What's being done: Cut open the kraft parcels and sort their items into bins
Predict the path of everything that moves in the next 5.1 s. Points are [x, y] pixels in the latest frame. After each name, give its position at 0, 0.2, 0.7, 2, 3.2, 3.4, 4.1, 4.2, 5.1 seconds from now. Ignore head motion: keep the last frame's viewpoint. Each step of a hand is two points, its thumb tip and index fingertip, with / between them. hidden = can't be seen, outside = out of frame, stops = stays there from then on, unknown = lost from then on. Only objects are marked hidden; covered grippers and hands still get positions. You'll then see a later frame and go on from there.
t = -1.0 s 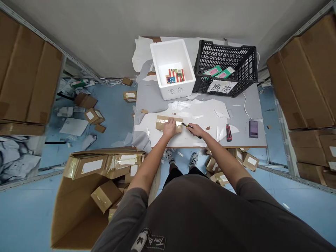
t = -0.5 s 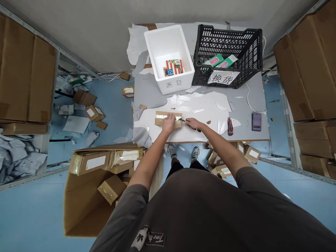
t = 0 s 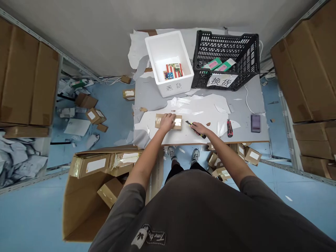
small taped kraft parcel: [169, 122] [168, 121] [169, 124] [167, 124] [168, 125] [168, 125] [168, 126] stops
yellow and black utility knife: [196, 130] [194, 128] [193, 125] [191, 122] [199, 126] [203, 124] stops
left hand: [174, 123]/[176, 117] [175, 122]/[178, 117] [176, 123]/[177, 119] [175, 123]/[176, 120] [176, 122]/[176, 119] [175, 121]/[176, 119] [157, 118]/[158, 118] [155, 121]/[156, 121] [166, 141]/[164, 141]
right hand: [189, 126]/[193, 128] [189, 122]/[191, 128] [185, 125]/[186, 124] [185, 123]/[186, 123] [201, 121]/[200, 124] [206, 118]/[205, 119] [174, 120]/[178, 117] [168, 123]/[173, 116] [170, 129]/[164, 128]

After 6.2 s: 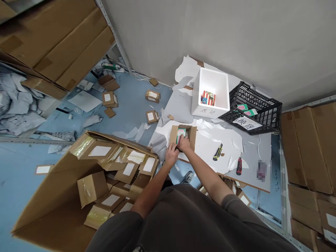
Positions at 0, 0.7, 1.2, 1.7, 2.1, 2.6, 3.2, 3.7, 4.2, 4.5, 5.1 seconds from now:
green and white product box: [181, 136] [180, 133] [183, 136] [197, 145] [207, 151] [208, 142] stops
left hand: [178, 152]/[180, 153] [177, 150]/[178, 149] [177, 150]/[178, 148] [181, 150]/[183, 140] [204, 154]/[212, 146] [212, 145]/[206, 136] [209, 142]/[211, 138] [210, 141]/[213, 140] [209, 139]/[211, 135] [209, 149]/[212, 137] [208, 148]/[210, 138]
right hand: [177, 145]/[181, 136] [176, 141]/[185, 129] [180, 141]/[190, 130] unknown

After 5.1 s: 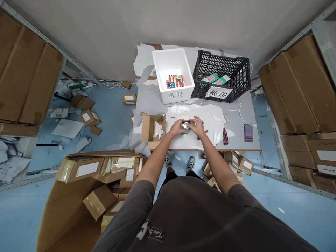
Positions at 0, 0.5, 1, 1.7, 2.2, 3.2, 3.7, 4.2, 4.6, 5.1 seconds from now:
green and white product box: [185, 127] [185, 128] [184, 129] [188, 135] stops
mint green tumbler: [185, 125] [185, 126] [188, 120] [203, 119] [203, 116] [202, 111] [199, 112] [201, 109] [201, 107] [200, 104]
left hand: [185, 132]/[185, 122] [186, 133]/[185, 122] [187, 130]/[184, 114] [201, 138]/[198, 108] [203, 136]/[195, 100] [203, 132]/[191, 99] [200, 132]/[190, 98] [203, 131]/[190, 94] [203, 129]/[190, 92] [202, 127]/[188, 90]
right hand: [188, 125]/[189, 121] [186, 129]/[187, 125] [194, 118]/[196, 111] [220, 101]/[208, 84] [208, 133]/[204, 100] [206, 125]/[205, 96] [203, 127]/[203, 97] [203, 126]/[202, 97] [203, 125]/[203, 96] [199, 125]/[202, 94]

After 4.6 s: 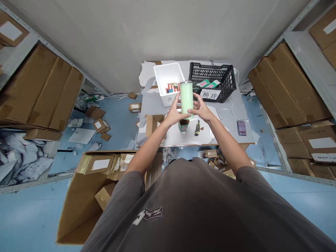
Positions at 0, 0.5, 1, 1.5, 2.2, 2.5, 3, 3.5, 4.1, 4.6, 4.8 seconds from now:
mint green tumbler: [187, 99] [186, 97] [186, 99] [185, 103] [183, 112] [182, 113] [184, 116] [181, 117] [181, 121] stops
left hand: [190, 115]/[179, 89] [190, 114]/[178, 88] [191, 115]/[179, 89] [187, 110]/[180, 89] [183, 105]/[183, 100] [180, 111]/[181, 105] [182, 115]/[182, 106] [181, 119]/[181, 112] [184, 121]/[180, 116] [181, 121]/[180, 118] [172, 120]/[170, 115]
right hand: [189, 110]/[190, 92] [186, 111]/[189, 91] [185, 111]/[188, 92] [182, 115]/[188, 93] [184, 119]/[187, 104] [187, 122]/[187, 114] [188, 123]/[188, 119] [186, 123]/[186, 120] stops

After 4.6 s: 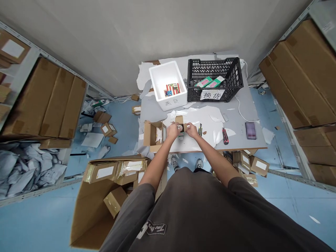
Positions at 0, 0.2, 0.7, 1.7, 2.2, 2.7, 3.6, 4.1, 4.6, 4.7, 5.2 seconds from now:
small taped kraft parcel: [154, 134] [154, 134] [154, 134] [154, 134] [154, 134] [154, 134] [154, 134] [154, 138] [162, 138] [164, 136] [254, 146]
green and white product box: [180, 130] [180, 129] [180, 131] [182, 129] [188, 111] [228, 63] [228, 76] stops
left hand: [180, 128]/[180, 125] [170, 127]/[169, 122] [176, 133]/[178, 128] [182, 133]/[177, 123] [185, 116]/[182, 103] [231, 66]/[228, 50] [187, 98]/[185, 81] [150, 141]/[148, 131] [157, 151]/[159, 149] [158, 150]/[161, 148] [236, 159]/[242, 159]
right hand: [186, 130]/[185, 126] [185, 129]/[185, 126] [183, 133]/[183, 128] [180, 133]/[183, 126] [185, 116]/[189, 107] [228, 66]/[234, 55] [207, 95]/[212, 79] [153, 133]/[149, 121] [167, 150]/[166, 146] [169, 149]/[167, 145] [246, 166]/[249, 161]

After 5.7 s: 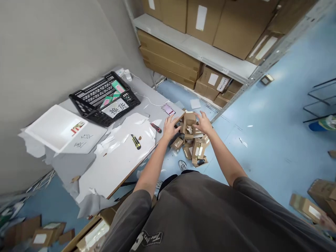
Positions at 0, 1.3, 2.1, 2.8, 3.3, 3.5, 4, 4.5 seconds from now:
kraft parcel with white label: outside outside outside outside outside outside outside [51, 250]
left hand: [180, 127]/[179, 118] outside outside outside [138, 245]/[131, 251] [137, 247]/[131, 251] outside [82, 240]/[57, 240]
right hand: [192, 126]/[193, 114] outside outside outside [141, 236]/[131, 242] [139, 241]/[129, 246] outside [90, 225]/[68, 226]

